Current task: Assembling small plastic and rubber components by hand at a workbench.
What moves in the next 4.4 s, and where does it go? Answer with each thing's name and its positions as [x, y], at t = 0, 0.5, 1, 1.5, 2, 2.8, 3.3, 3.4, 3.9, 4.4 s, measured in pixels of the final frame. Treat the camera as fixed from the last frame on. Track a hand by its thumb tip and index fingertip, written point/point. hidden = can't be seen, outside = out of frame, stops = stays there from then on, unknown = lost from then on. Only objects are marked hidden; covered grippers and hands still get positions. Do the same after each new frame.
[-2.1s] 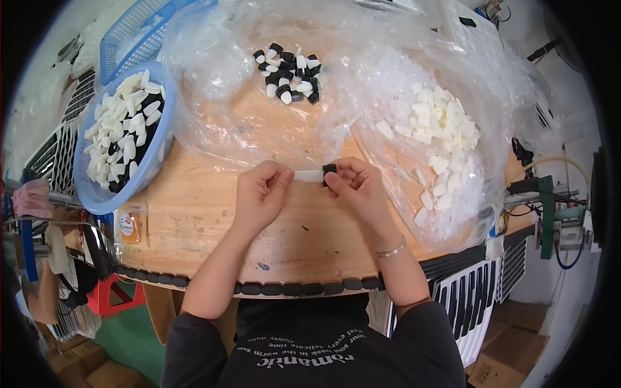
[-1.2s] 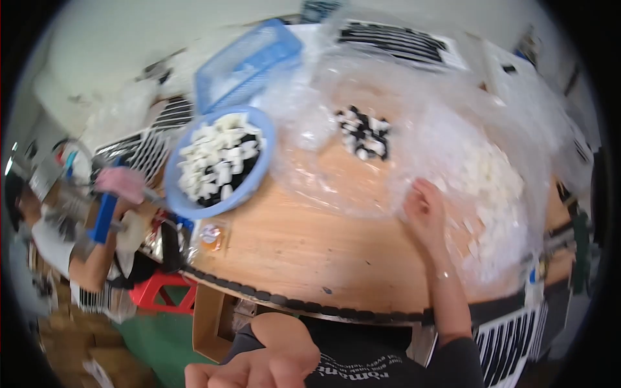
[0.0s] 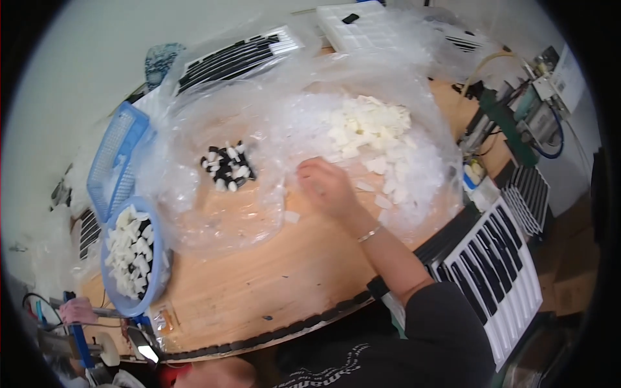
handful of black rubber rings: hidden hidden hidden hidden hidden [180, 237] [168, 251] [166, 253] [139, 236] [251, 238]
small flat white plastic piece: [291, 216] [291, 216] [301, 212] [309, 210] [288, 216] stops
left hand: outside [272, 289]/[266, 281] [150, 240]/[142, 230] [170, 243]/[171, 235] [159, 263]/[158, 261] [160, 226]/[155, 234] [132, 239]/[143, 243] [130, 239]/[142, 242] [123, 242]/[135, 230] [237, 233]/[232, 225]
right hand: [302, 179]/[301, 174] [308, 198]/[308, 193] [305, 217]/[306, 205] [311, 213]/[314, 208] [186, 261]/[179, 247] [150, 219]/[160, 206] [133, 235]/[145, 227] [129, 232]/[141, 225] [127, 226]/[131, 220] [255, 226]/[253, 218]

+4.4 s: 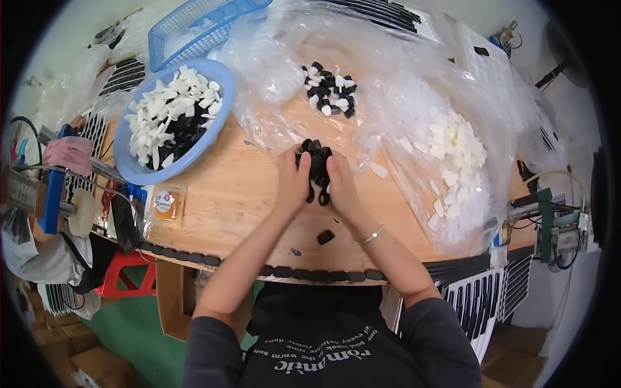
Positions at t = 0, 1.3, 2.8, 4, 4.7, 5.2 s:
small flat white plastic piece: [378, 170] [381, 161] [361, 164] [368, 160] [365, 168] [370, 173]
left hand: [306, 154]/[299, 144] [346, 180]/[349, 163] [341, 173]/[345, 167] [341, 166]/[342, 168] [344, 170]/[344, 171] [349, 187]/[352, 183]
right hand: [331, 158]/[327, 149] [380, 173]/[374, 163] [361, 172]/[351, 165] [359, 173]/[374, 156] [359, 180]/[359, 167] [359, 184]/[359, 171]

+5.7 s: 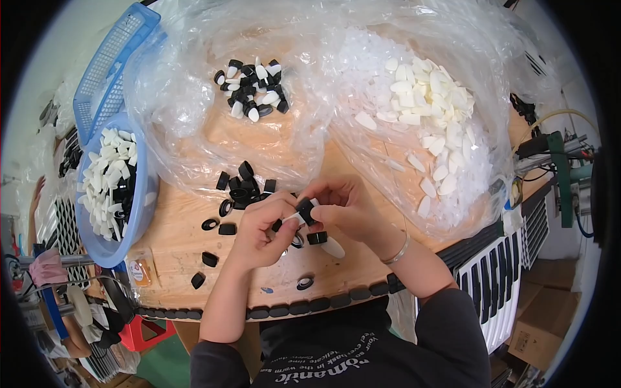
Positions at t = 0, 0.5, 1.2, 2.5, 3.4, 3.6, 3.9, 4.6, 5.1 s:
small flat white plastic piece: [304, 211] [307, 199] [312, 218] [281, 202] [276, 190] [279, 191] [289, 201] [291, 195] [300, 202]
black rubber ring: [307, 210] [302, 200] [308, 219] [280, 203] [277, 191] [280, 192] [290, 202] [291, 196] [299, 202]
thin translucent plastic insert: hidden hidden hidden hidden hidden hidden hidden [311, 192] [304, 203]
left hand: [295, 221]/[296, 225] [292, 209]/[301, 209] [295, 223]/[300, 219] [292, 205]/[276, 185] [281, 202]/[269, 177] [284, 203]/[272, 178] [292, 210]/[282, 184] [292, 201]/[281, 181] [296, 205]/[288, 188]
right hand: [313, 214]/[300, 202] [309, 212]/[300, 191] [312, 229]/[303, 214] [294, 215]/[296, 207] [406, 148]/[407, 145] [400, 156]/[401, 153] [406, 146]/[407, 143] [324, 197]/[329, 194] [310, 209]/[314, 206]

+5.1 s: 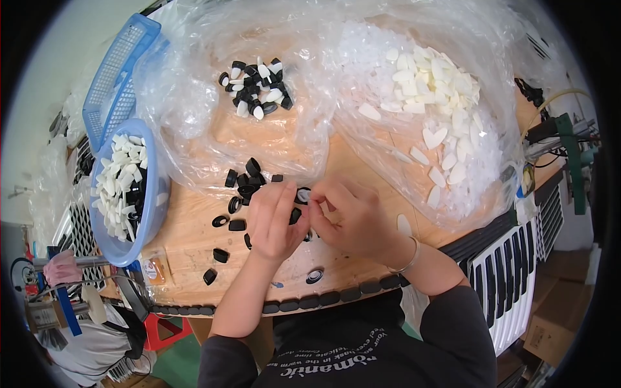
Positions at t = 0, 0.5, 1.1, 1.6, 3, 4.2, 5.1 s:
small flat white plastic piece: [304, 195] [299, 198] [287, 189] [278, 183] hidden hidden hidden
black rubber ring: [303, 195] [299, 198] [304, 201] [278, 184] [315, 200] hidden hidden
white oval plastic piece: [370, 112] [370, 112] [370, 112] [370, 112] [370, 112] hidden [383, 100]
left hand: [301, 199]/[291, 181] [301, 201]/[289, 182] [304, 201]/[298, 185] [285, 194]/[269, 167] [314, 208]/[310, 182] [298, 196]/[296, 185] [299, 187]/[310, 179]
right hand: [314, 201]/[317, 198] [306, 202]/[294, 186] [302, 202]/[294, 192] [358, 102]/[356, 99] [312, 198]/[313, 185] [295, 77]/[314, 35] [383, 104]/[383, 97]

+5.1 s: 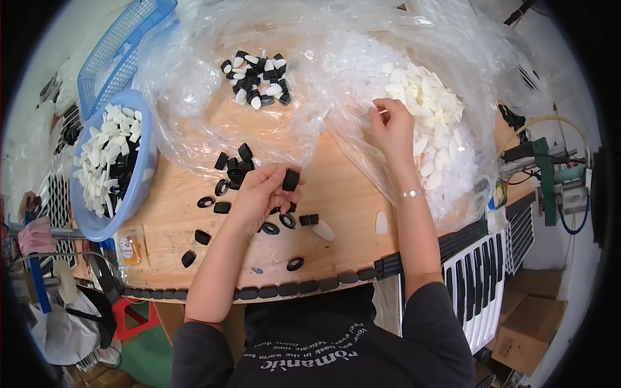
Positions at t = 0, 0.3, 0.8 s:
white oval plastic piece: [375, 107] [303, 167] [298, 178]
right hand: [373, 110]/[374, 104] [308, 172]/[306, 161] [303, 186]/[299, 176]

